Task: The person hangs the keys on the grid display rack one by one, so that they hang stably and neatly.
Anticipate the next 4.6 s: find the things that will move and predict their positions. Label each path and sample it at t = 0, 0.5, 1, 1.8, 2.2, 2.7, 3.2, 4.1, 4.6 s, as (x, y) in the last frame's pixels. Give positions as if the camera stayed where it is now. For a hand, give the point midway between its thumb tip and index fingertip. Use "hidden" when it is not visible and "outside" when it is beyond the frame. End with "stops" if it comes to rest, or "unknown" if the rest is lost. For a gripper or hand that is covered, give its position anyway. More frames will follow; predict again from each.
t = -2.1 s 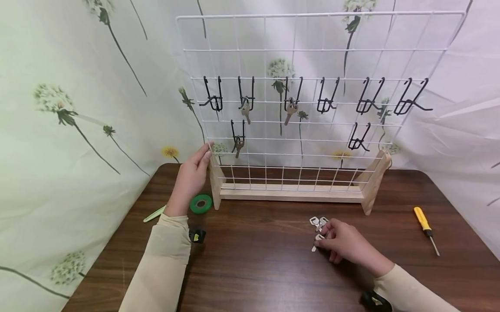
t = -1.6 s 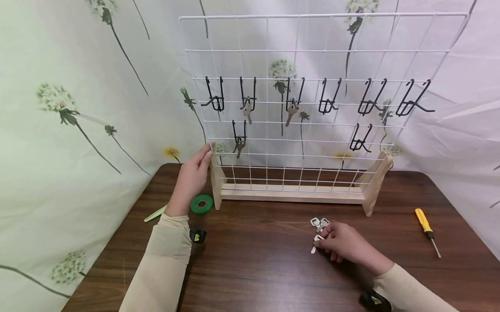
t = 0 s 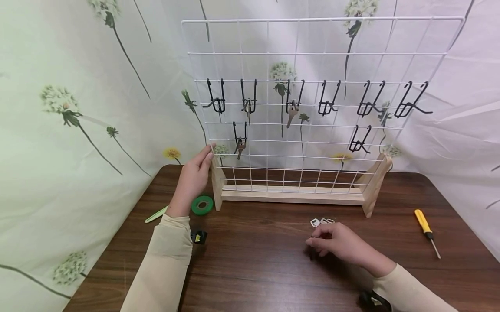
silver key: (314, 244) (317, 238) (317, 236) (332, 200) (337, 168) (343, 135) (338, 126) (331, 126) (328, 123)
right hand: (298, 243) (295, 232) (300, 227) (316, 184) (325, 158) (332, 125) (325, 116) (319, 114) (317, 113)

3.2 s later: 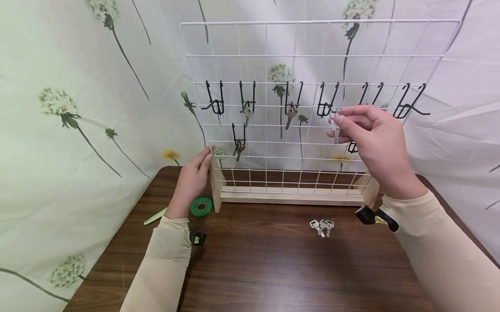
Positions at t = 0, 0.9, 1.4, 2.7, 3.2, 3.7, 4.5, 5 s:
silver key: (337, 127) (329, 127) (327, 124) (323, 120) stops
right hand: (324, 117) (318, 115) (316, 114) (311, 154) (302, 192) (306, 213) (303, 227) (302, 227)

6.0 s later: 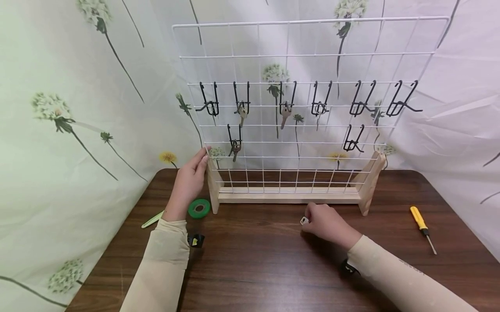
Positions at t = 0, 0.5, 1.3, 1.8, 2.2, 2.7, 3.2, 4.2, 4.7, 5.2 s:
silver key: (305, 222) (303, 219) (303, 212) (303, 201) (306, 194) (326, 178) (354, 157) (370, 121) (362, 124) (361, 124)
right hand: (296, 223) (293, 221) (291, 211) (290, 199) (294, 191) (313, 178) (342, 153) (362, 117) (358, 121) (355, 122)

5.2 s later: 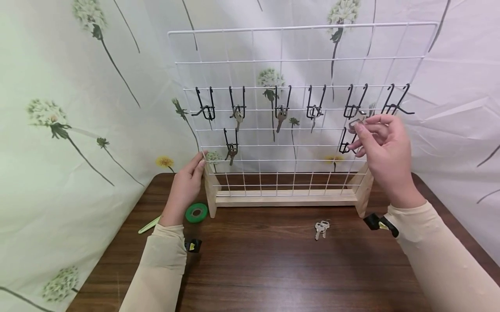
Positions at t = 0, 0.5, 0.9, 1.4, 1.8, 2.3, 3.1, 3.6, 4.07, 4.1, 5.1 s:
right hand: (349, 124) (343, 126) (348, 127) (362, 147) (332, 195) (316, 222) (309, 229) (308, 230) (310, 230) stops

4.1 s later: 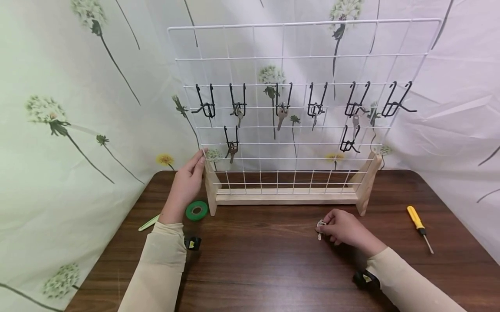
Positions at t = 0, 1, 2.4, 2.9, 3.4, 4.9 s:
silver key: (321, 226) (322, 230) (326, 229) (323, 217) (324, 212) (342, 190)
right hand: (311, 229) (313, 230) (319, 227) (317, 216) (318, 209) (333, 187)

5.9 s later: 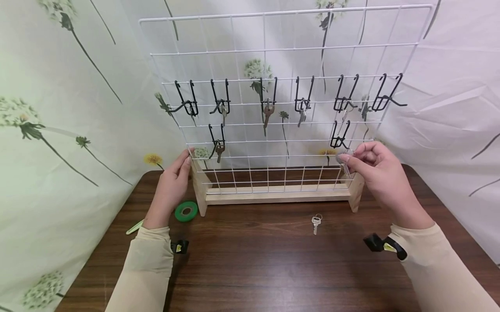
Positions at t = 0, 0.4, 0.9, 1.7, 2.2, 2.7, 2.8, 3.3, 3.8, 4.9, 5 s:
silver key: (344, 162) (343, 160) (339, 160) (337, 158) (337, 154) stops
right hand: (336, 157) (335, 155) (331, 155) (326, 154) (324, 161) (308, 198) (307, 205) (307, 223) (305, 225) (302, 222) (300, 222)

